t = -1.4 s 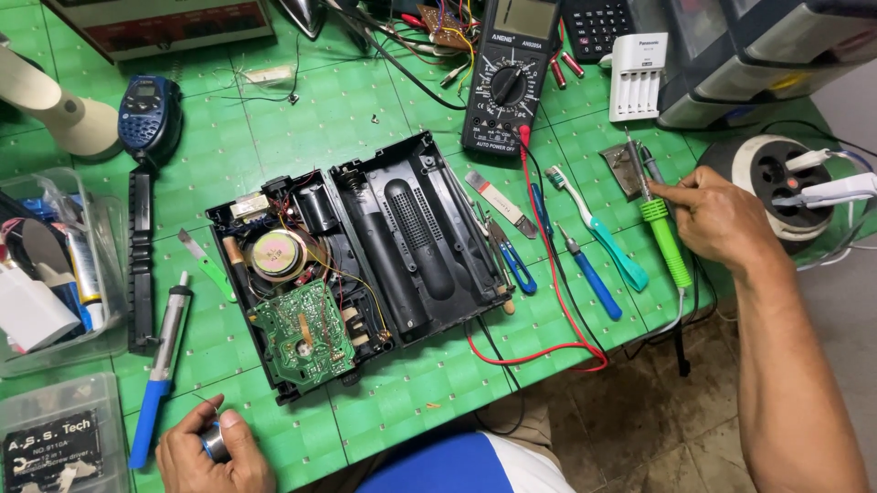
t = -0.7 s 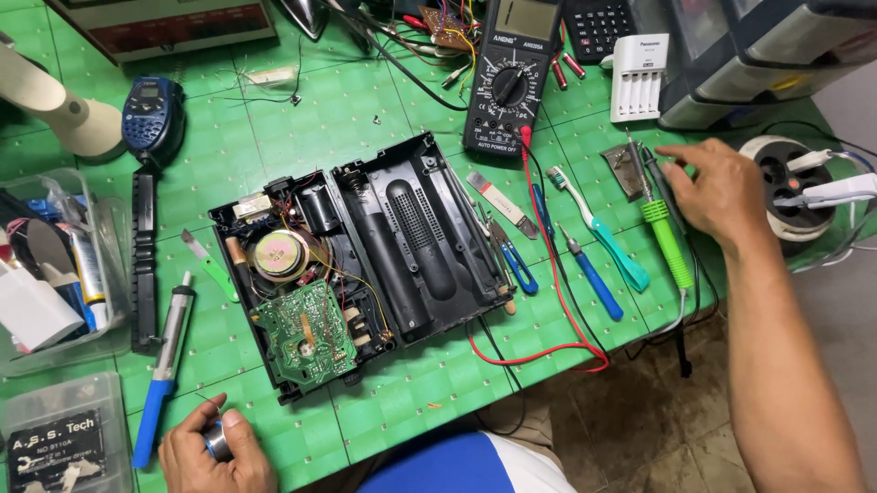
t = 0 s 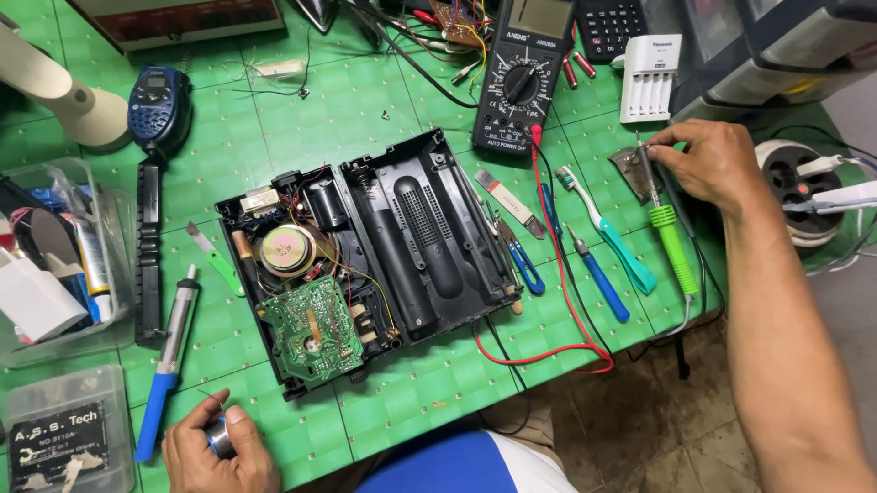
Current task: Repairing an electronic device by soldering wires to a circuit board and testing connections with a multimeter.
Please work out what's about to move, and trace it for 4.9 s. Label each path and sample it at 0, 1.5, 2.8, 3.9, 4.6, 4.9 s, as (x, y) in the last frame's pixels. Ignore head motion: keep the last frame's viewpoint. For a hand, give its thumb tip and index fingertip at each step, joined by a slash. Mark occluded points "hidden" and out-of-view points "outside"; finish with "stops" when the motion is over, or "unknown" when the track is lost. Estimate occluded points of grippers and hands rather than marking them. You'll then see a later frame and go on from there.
blue solder wire spool: (219, 437) (225, 433) (238, 412) (229, 425) stops
red and grey multimeter probe: hidden hidden hidden (503, 354) (503, 332) (512, 327)
left hand: (231, 411)/(222, 395) (233, 405)/(224, 393) (248, 394)/(201, 370) (467, 330)/(465, 311) (476, 324)/(467, 321) (477, 324)/(468, 321)
right hand: (648, 150)/(651, 145) (677, 191)/(663, 190) (685, 235)/(689, 220) (488, 342)/(503, 337) (506, 348)/(527, 351) (513, 347)/(529, 348)

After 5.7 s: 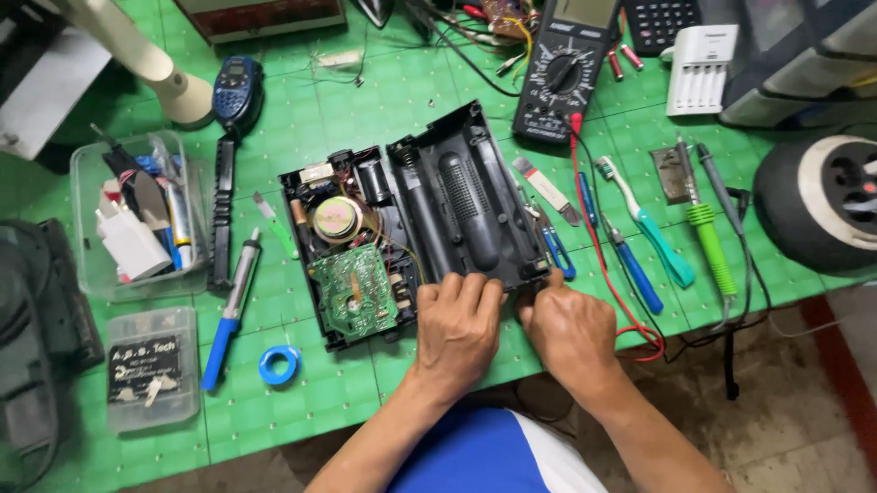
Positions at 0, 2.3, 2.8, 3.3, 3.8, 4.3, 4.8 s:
red and grey multimeter probe: hidden (535, 301) (499, 306) (488, 320) (498, 264) (505, 262) (482, 252)
black multimeter probe: hidden (523, 311) (461, 298) (405, 281) (381, 335) (321, 292) (298, 253)
right hand: (525, 311)/(551, 313) (528, 342)/(545, 343) (504, 353)/(513, 351) (493, 358)/(495, 357) (501, 283)/(490, 257) (483, 260)/(492, 239) (461, 254)/(464, 233)

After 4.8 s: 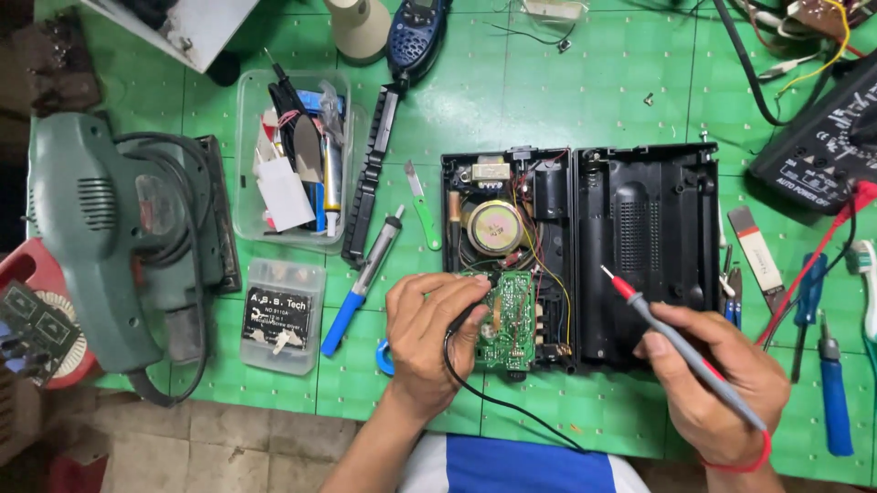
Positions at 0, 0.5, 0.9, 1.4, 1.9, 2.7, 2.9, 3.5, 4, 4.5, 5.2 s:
red and grey multimeter probe: (681, 345) (667, 358) (661, 347) (672, 359) (634, 388) (631, 386) (639, 361) (613, 334) (657, 363) (671, 381) (633, 400)
left hand: (482, 309)/(486, 290) (481, 287)/(490, 278) (480, 283)/(488, 277) (479, 282)/(489, 276) (479, 286)/(486, 277) (479, 285)/(487, 276) (479, 285)/(488, 278) (493, 308)/(503, 290) (485, 288)/(490, 278) stops
right hand: (650, 335)/(661, 309) (637, 345)/(640, 326) (626, 334)/(631, 314) (641, 342)/(634, 330) (593, 376)/(590, 367) (590, 374)/(586, 366) (603, 349)/(605, 334) (578, 329)/(578, 307) (627, 349)/(629, 331) (642, 370)/(645, 349) (597, 386)/(600, 381)

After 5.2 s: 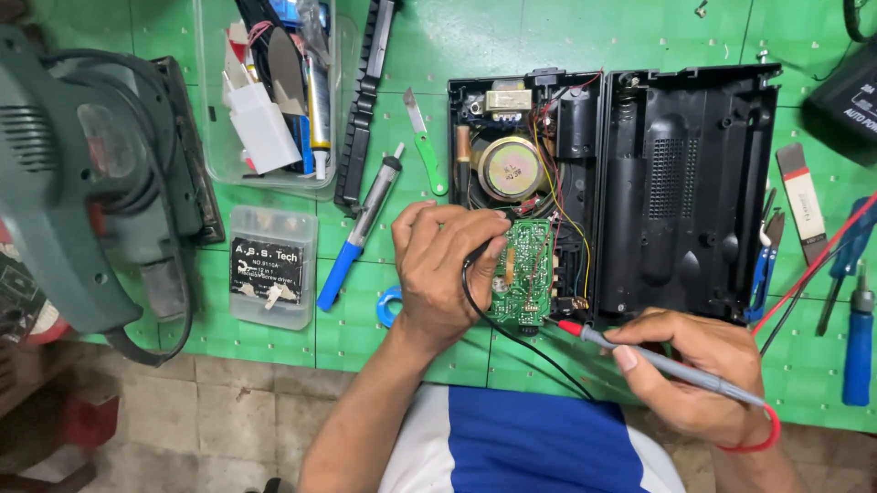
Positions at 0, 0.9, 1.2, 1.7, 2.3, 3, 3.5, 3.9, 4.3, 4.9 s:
red and grey multimeter probe: (658, 362) (665, 347) (659, 341) (655, 342) (653, 322) (655, 304) (648, 298) (643, 292) (615, 281) (618, 281)
right hand: (619, 346)/(621, 340) (629, 332)/(626, 319) (624, 329)/(621, 313) (622, 328)/(620, 313) (622, 306)/(621, 291) (622, 290)/(626, 272) (619, 285)/(623, 266) (613, 280)/(618, 259) (587, 273)/(588, 251) (587, 272)/(589, 250)

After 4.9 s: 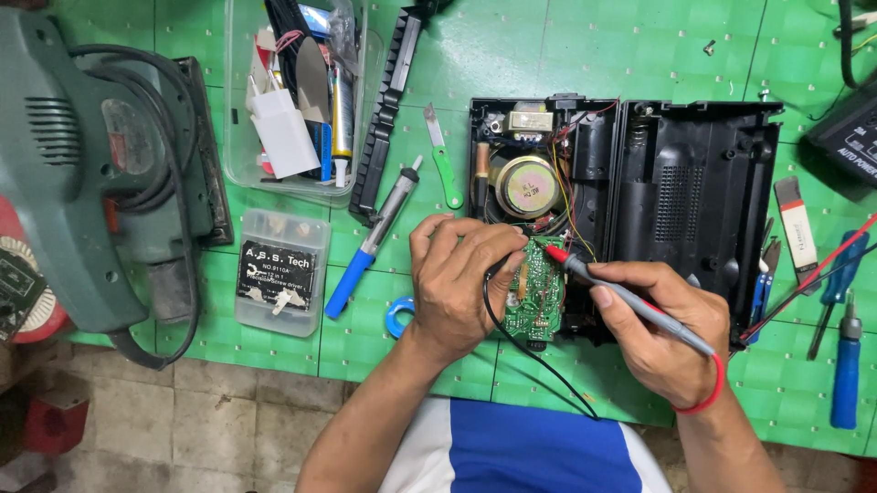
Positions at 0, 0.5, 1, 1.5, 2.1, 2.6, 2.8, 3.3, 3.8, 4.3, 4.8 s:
red and grey multimeter probe: (628, 299) (630, 301) (625, 298) (623, 298) (656, 300) (657, 301) (657, 303) (645, 372) (619, 375) (614, 371) (615, 363)
right hand: (598, 288)/(600, 267) (599, 291)/(600, 271) (597, 291)/(598, 270) (596, 291)/(595, 270) (632, 286)/(632, 270) (631, 286)/(632, 271) (631, 286)/(632, 271) (609, 357)/(606, 344) (583, 367)/(579, 356) (579, 366)/(575, 352) (583, 356)/(577, 342)

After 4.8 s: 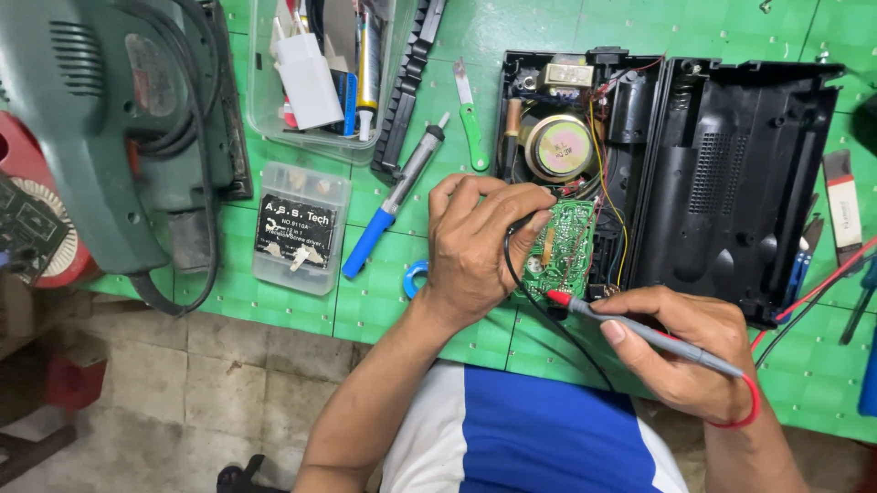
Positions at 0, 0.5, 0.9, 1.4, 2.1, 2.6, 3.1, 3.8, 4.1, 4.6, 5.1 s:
red and grey multimeter probe: (641, 331) (627, 324) (626, 320) (617, 316) (629, 318) (622, 316) stops
black multimeter probe: (530, 215) (532, 210) (532, 208) (531, 208) (517, 202) (507, 203) stops
green circuit board: (558, 252) (565, 247) (569, 243) (569, 242) (547, 251) (538, 257) (540, 256) (540, 250) stops
left hand: (546, 211)/(550, 200) (548, 209)/(554, 193) (548, 208)/(554, 195) (547, 207)/(553, 193) (530, 208)/(540, 191) (522, 208)/(535, 192) stops
right hand: (608, 323)/(602, 309) (592, 324)/(587, 302) (589, 320)/(584, 297) (582, 317)/(575, 293) (594, 310)/(591, 295) stops

